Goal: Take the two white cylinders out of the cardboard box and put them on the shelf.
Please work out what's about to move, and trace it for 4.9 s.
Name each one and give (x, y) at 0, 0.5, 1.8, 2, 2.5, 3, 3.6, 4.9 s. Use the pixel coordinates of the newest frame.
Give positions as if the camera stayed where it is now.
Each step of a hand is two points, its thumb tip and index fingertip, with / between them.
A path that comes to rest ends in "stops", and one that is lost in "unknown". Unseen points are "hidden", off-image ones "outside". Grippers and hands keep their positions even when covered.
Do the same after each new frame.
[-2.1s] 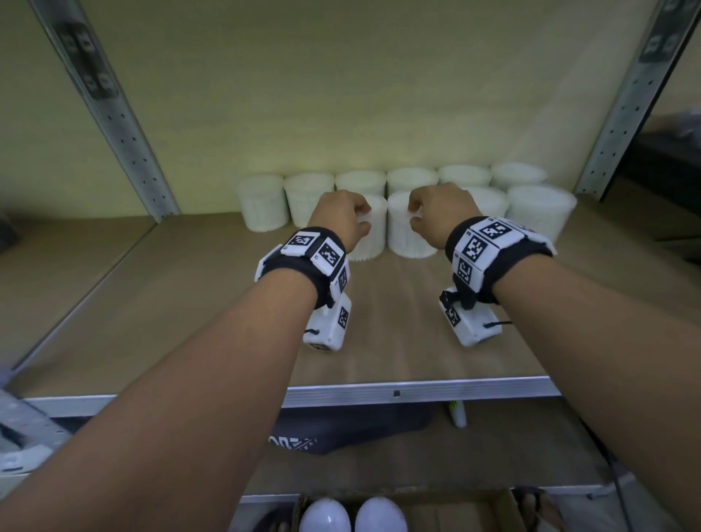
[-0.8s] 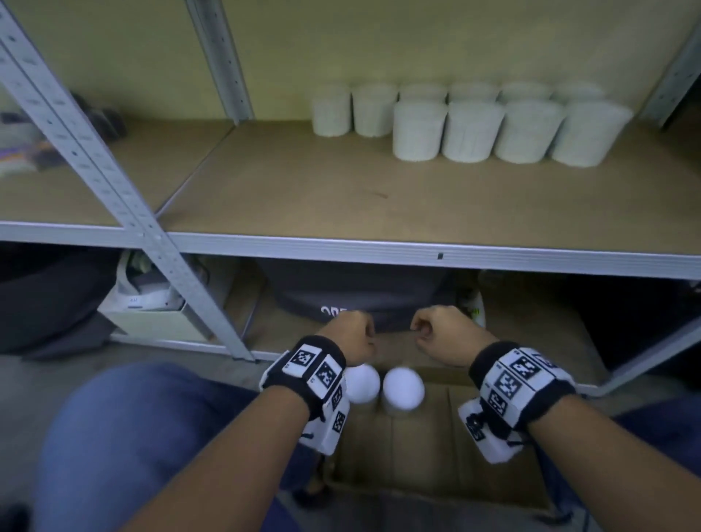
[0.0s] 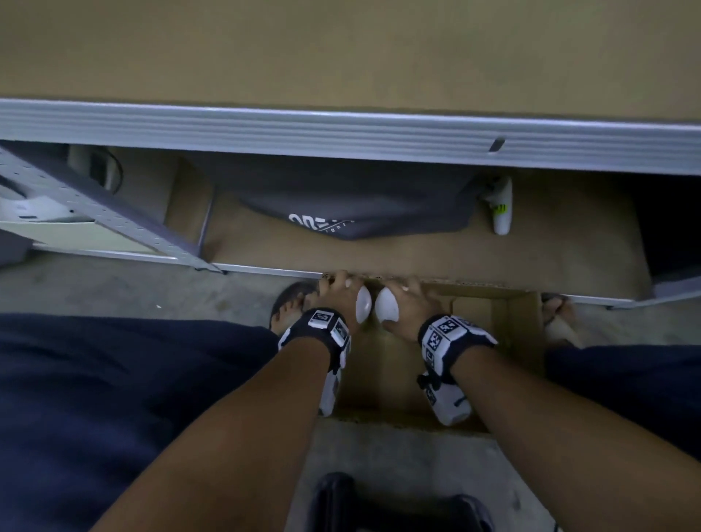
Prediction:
white cylinder tub: (360, 305) (361, 304) (339, 98) (306, 3) outside outside outside outside
white cylinder tub: (388, 306) (390, 310) (511, 100) (476, 31) (430, 7) outside outside outside
left hand: (358, 324)/(360, 285) (363, 324)/(362, 283) (378, 153)/outside (332, 31)/outside outside outside outside outside
right hand: (384, 326)/(386, 284) (389, 335)/(383, 294) (537, 171)/outside (458, 51)/outside outside outside outside outside

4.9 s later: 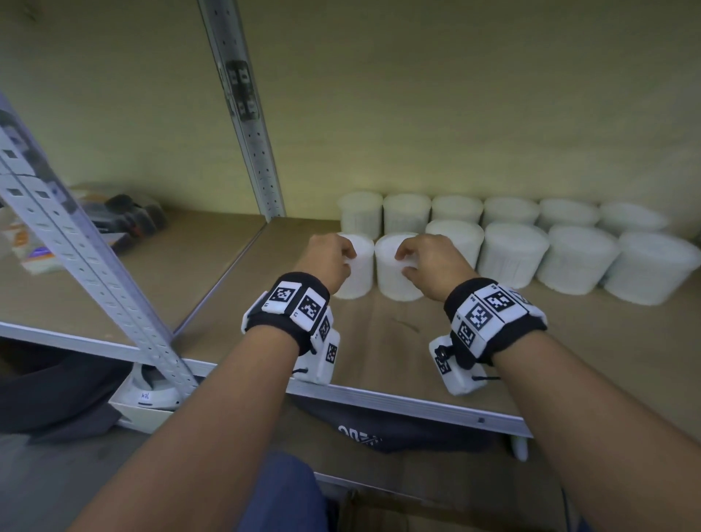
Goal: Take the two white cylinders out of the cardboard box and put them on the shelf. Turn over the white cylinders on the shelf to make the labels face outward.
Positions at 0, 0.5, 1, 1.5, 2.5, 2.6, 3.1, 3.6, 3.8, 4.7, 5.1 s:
white cylinder tub: (355, 267) (353, 250) (355, 245) (358, 245) (346, 241) stops
white cylinder tub: (395, 267) (389, 252) (390, 248) stops
white cylinder tub: (651, 268) (651, 268) (651, 268) (651, 268) (651, 268) (644, 267) (638, 272) stops
left hand: (342, 262)/(350, 251) (342, 243)/(349, 234) (343, 238)/(352, 230) (365, 243)/(361, 224) (605, 234)/(580, 210) (612, 235)/(586, 212) (611, 243)/(586, 228) stops
right hand: (407, 266)/(398, 253) (402, 246)/(392, 236) (400, 244)/(392, 234) (420, 246)/(410, 230) (668, 236)/(670, 226) (663, 236)/(670, 226) (636, 244)/(648, 230) (636, 245)/(644, 232) (638, 247)/(643, 230) (632, 240)/(651, 231) (646, 241)/(642, 223)

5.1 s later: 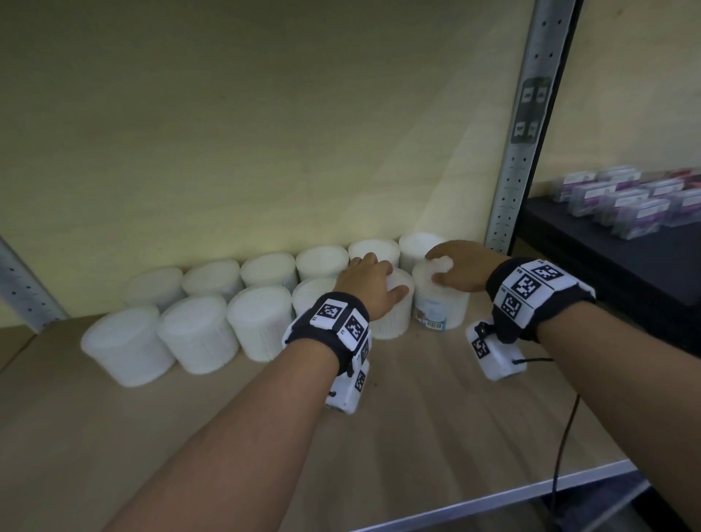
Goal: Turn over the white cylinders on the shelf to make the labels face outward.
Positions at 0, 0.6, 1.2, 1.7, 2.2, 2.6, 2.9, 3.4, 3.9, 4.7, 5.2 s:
left hand: (405, 287)/(388, 270) (405, 287)/(388, 271) (405, 287)/(388, 272) (404, 286)/(388, 271) (404, 287)/(388, 272) (405, 286)/(389, 272) (405, 286)/(389, 270) (401, 290)/(395, 268) (395, 271)/(394, 259) (384, 281)/(393, 262) (404, 284)/(383, 266)
right hand: (430, 275)/(428, 256) (431, 277)/(435, 259) (423, 277)/(443, 261) (435, 280)/(424, 259) (418, 277)/(437, 260) (429, 286)/(426, 260) stops

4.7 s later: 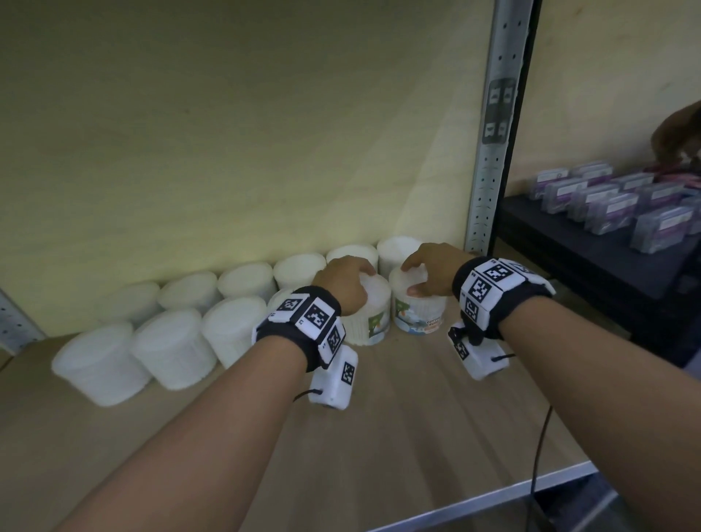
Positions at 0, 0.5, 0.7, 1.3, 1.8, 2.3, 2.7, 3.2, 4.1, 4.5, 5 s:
white cylinder tub: (368, 312) (371, 312) (370, 312) (370, 310) (368, 312) (369, 313) (369, 311) (374, 320) (420, 404) (436, 435) (432, 436)
white cylinder tub: (417, 301) (418, 301) (418, 301) (417, 300) (417, 301) (417, 300) (417, 300) (424, 310) (485, 391) (506, 416) (507, 419)
left hand: (359, 287)/(369, 268) (380, 289)/(360, 272) (375, 293)/(367, 269) (381, 289)/(355, 273) (368, 293)/(369, 269) (381, 295)/(362, 272) (381, 296)/(363, 274) (385, 305)/(366, 280) (442, 390)/(407, 354) (461, 422)/(421, 372) (440, 404)/(411, 370)
right hand: (407, 290)/(405, 265) (407, 289)/(405, 265) (407, 290)/(405, 265) (407, 288)/(405, 264) (407, 289)/(404, 264) (406, 289)/(407, 264) (404, 290)/(408, 264) (408, 300)/(412, 272) (472, 382)/(467, 336) (490, 408)/(484, 359) (490, 401)/(483, 352)

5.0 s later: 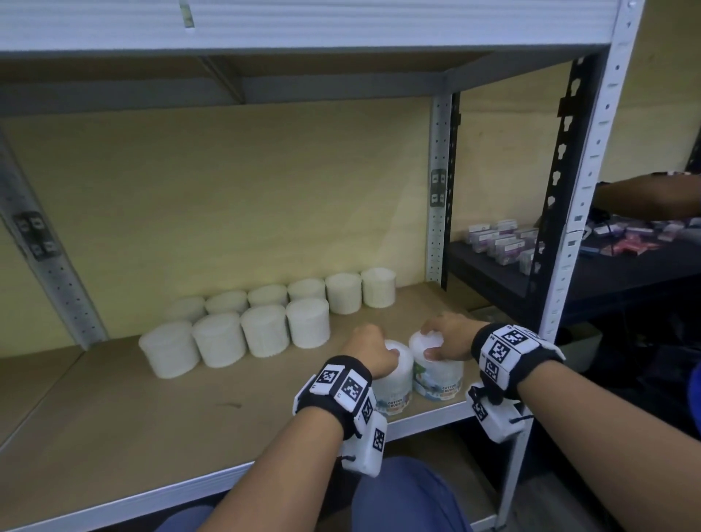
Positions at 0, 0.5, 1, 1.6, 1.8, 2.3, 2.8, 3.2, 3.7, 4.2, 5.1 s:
white cylinder tub: (437, 366) (432, 380) (426, 393) stops
left hand: (394, 347)/(380, 335) (314, 321)/(306, 307) (270, 308)/(262, 295) (277, 314)/(266, 304) stops
right hand: (423, 348)/(423, 327) (359, 316)/(358, 305) (305, 298)/(314, 287) (293, 312)/(310, 296) (295, 313)/(310, 299) (304, 315)/(302, 298) (293, 311)/(309, 297) (301, 313)/(303, 296) (291, 306)/(305, 296) (302, 313)/(298, 297) (302, 313)/(298, 295)

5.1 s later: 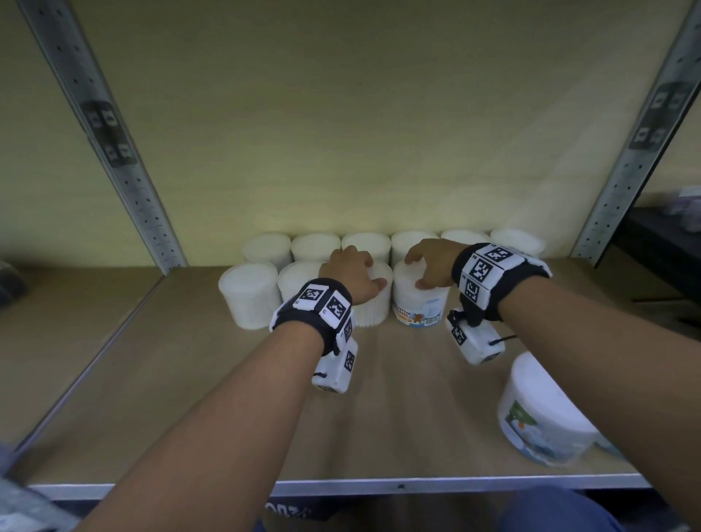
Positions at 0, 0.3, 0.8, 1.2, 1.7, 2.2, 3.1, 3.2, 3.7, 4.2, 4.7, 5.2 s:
white cylinder tub: (371, 296) (372, 296) (372, 296) (372, 296) (370, 297) (371, 296) (371, 296) (372, 297) (371, 297) (370, 297) (370, 296) (369, 318)
white cylinder tub: (419, 295) (421, 293) (420, 294) (419, 294) (419, 294) (420, 294) (419, 294) (419, 294) (420, 295) (420, 294) (419, 294) (421, 315)
left hand: (384, 279)/(369, 261) (384, 279)/(370, 262) (385, 279)/(369, 261) (385, 278)/(369, 261) (363, 284)/(380, 266) (383, 277)/(365, 259) (387, 276)/(360, 257) (386, 277)/(362, 257) (384, 269)/(371, 250) (381, 279)/(372, 256) (379, 281)/(373, 258) (379, 304)/(372, 277)
right hand: (418, 282)/(410, 255) (410, 272)/(415, 251) (413, 279)/(414, 252) (420, 281)/(406, 255) (418, 281)/(406, 254) (419, 280)/(407, 254) (421, 282)/(407, 255) (421, 282)/(407, 255) (421, 281)/(407, 254) (421, 280)/(408, 255) (419, 280)/(407, 252) (422, 304)/(409, 271)

